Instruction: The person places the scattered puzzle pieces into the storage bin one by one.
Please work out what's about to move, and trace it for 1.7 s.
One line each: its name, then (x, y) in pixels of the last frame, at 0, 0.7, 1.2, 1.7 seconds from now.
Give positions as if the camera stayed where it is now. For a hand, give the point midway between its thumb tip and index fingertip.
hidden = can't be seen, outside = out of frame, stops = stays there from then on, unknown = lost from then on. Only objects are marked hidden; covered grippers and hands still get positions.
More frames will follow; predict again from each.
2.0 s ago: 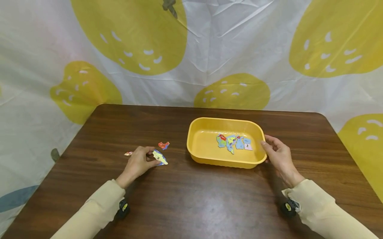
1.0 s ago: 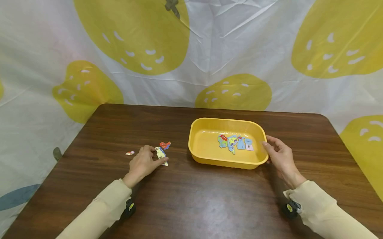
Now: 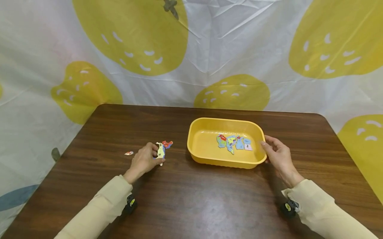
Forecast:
large yellow and blue puzzle piece: (161, 152) (160, 153) (170, 140) (201, 132)
left hand: (165, 153) (163, 152) (172, 139) (199, 130)

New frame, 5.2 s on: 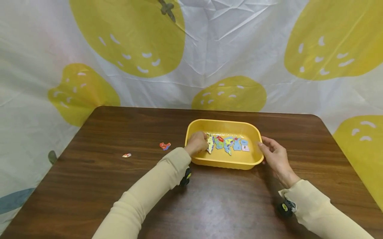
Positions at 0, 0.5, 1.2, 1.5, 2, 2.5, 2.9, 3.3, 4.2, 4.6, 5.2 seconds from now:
left hand: (208, 141) (207, 143) (200, 131) (175, 137) (162, 143) (164, 141) stops

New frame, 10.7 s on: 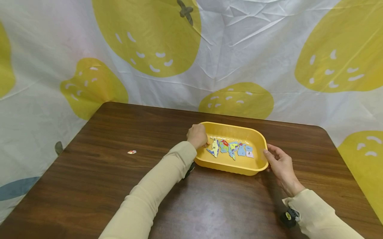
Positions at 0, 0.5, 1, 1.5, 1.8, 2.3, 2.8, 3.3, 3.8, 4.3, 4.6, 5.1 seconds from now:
tiny pink and orange puzzle piece: (132, 152) (132, 152) (132, 152) (132, 152) (132, 152) (132, 152) (133, 151) (133, 150) (133, 151) (139, 146) (150, 141) (172, 131)
left hand: (208, 140) (209, 140) (203, 131) (163, 139) (148, 144) (140, 147) (137, 150) (137, 151) (136, 150) (143, 147) (153, 143) (174, 134)

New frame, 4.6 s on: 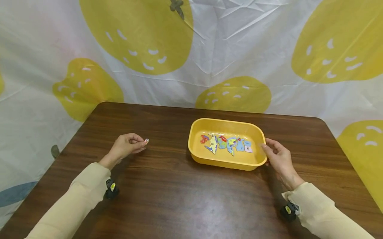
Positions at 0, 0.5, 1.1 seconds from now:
tiny pink and orange puzzle piece: (147, 141) (169, 130) (217, 135)
left hand: (150, 142) (171, 132) (213, 134)

